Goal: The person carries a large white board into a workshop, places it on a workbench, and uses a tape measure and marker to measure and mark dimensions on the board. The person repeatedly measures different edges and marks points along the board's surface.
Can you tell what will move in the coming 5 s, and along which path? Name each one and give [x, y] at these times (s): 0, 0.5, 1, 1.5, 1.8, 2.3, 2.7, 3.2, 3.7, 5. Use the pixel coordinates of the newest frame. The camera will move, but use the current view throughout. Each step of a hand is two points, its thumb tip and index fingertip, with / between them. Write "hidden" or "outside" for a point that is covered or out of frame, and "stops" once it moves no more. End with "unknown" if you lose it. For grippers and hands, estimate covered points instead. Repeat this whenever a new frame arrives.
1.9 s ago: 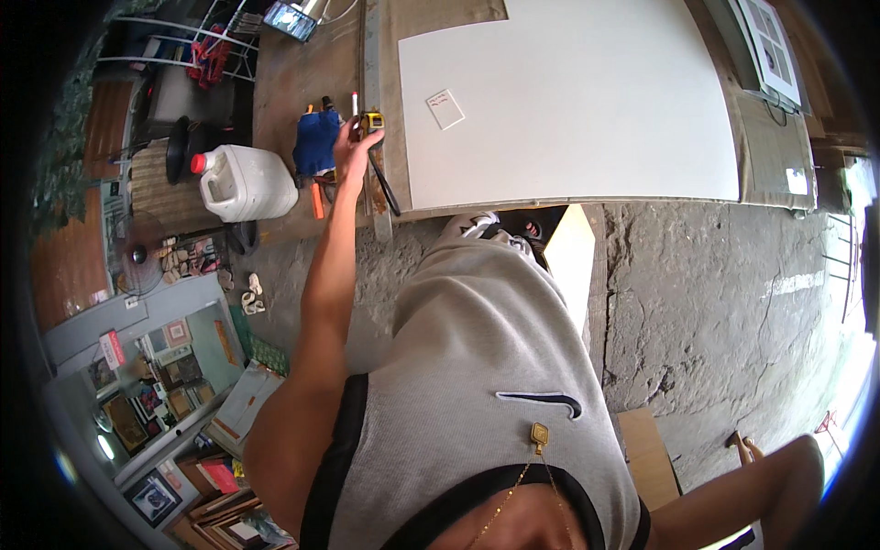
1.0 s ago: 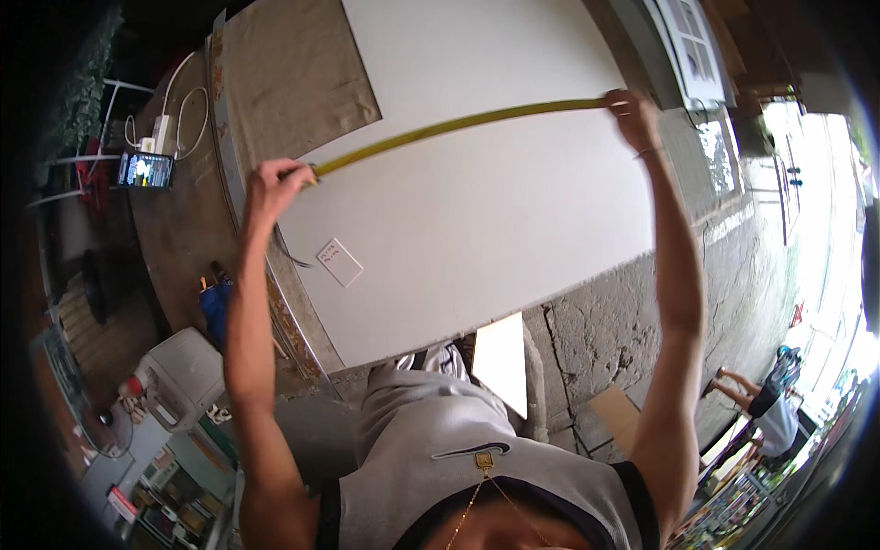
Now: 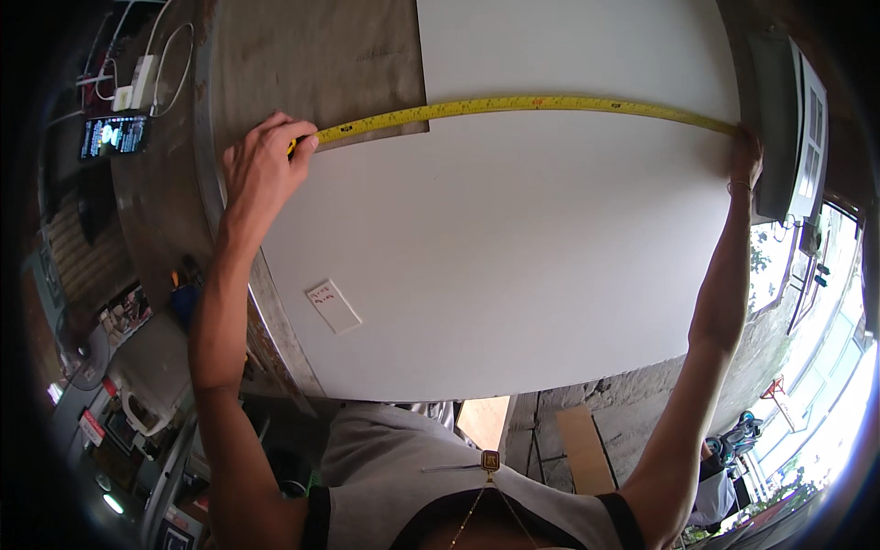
yellow and black tape measure: [293, 144] [373, 364] [428, 430] [400, 410] [388, 426] [378, 435] [363, 420] [346, 403] [327, 402] [352, 412]
long brown wooden panel: [484, 419] [484, 419] [484, 419] [484, 419] [484, 419] [503, 390] [523, 399] [568, 496] [552, 522] [351, 259]
left hand: [310, 137]/[307, 129] [387, 347]/[378, 339] [444, 398]/[426, 376] [433, 404]/[373, 346] [420, 421]/[348, 364] [397, 429]/[333, 386] [375, 414]/[318, 371] [366, 400]/[321, 349] [340, 400]/[308, 351] [342, 397]/[339, 370]
right hand: [742, 130]/[744, 122] [683, 63]/[709, 40] [513, 178]/[514, 141] [539, 380]/[554, 367] [507, 385]/[518, 382] [506, 380]/[504, 383] [513, 391]/[507, 388] [537, 465]/[534, 460] [539, 468]/[561, 460] [460, 319]/[484, 293]

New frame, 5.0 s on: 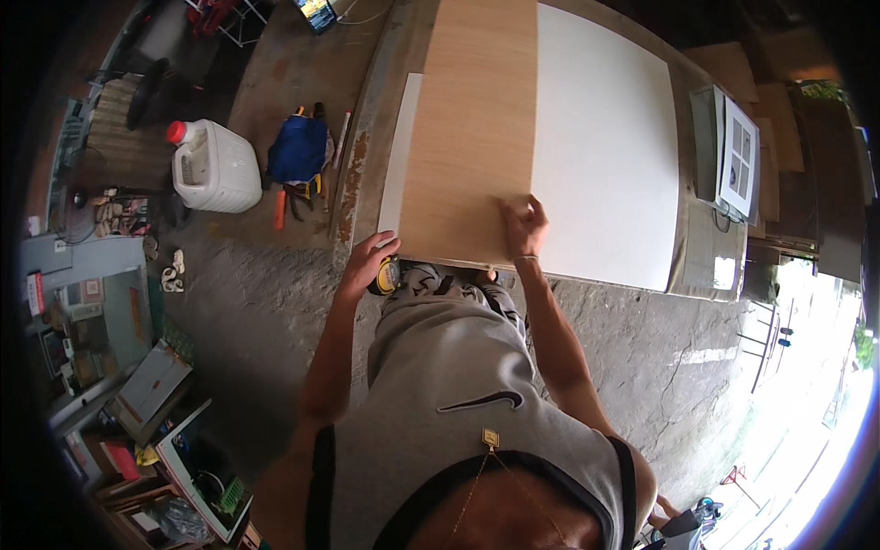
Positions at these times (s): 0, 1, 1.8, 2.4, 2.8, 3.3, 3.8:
yellow and black tape measure: [386, 275] [360, 287] [366, 231] [372, 184] [389, 86] [365, 221] [378, 231]
long brown wooden panel: [474, 117] [524, 172] [554, 70] [464, 52] [458, 49] stops
small white note card: [433, 159] [433, 159] [428, 168] [409, 146] [431, 40] stops
large white notched board: [571, 144] [571, 144] [571, 144] [571, 144] [571, 144] [571, 144] [563, 169]
left hand: [395, 242]/[391, 235] [378, 260]/[376, 244] [420, 189]/[406, 151] [398, 161]/[398, 159] [413, 63]/[402, 77] [382, 190]/[371, 200] [395, 202]/[384, 219]
right hand: [504, 205]/[519, 198] [561, 202]/[572, 196] [563, 123]/[577, 127] [444, 110]/[462, 105] [545, 248]/[559, 257] [577, 274]/[570, 276] [583, 277]/[580, 284]

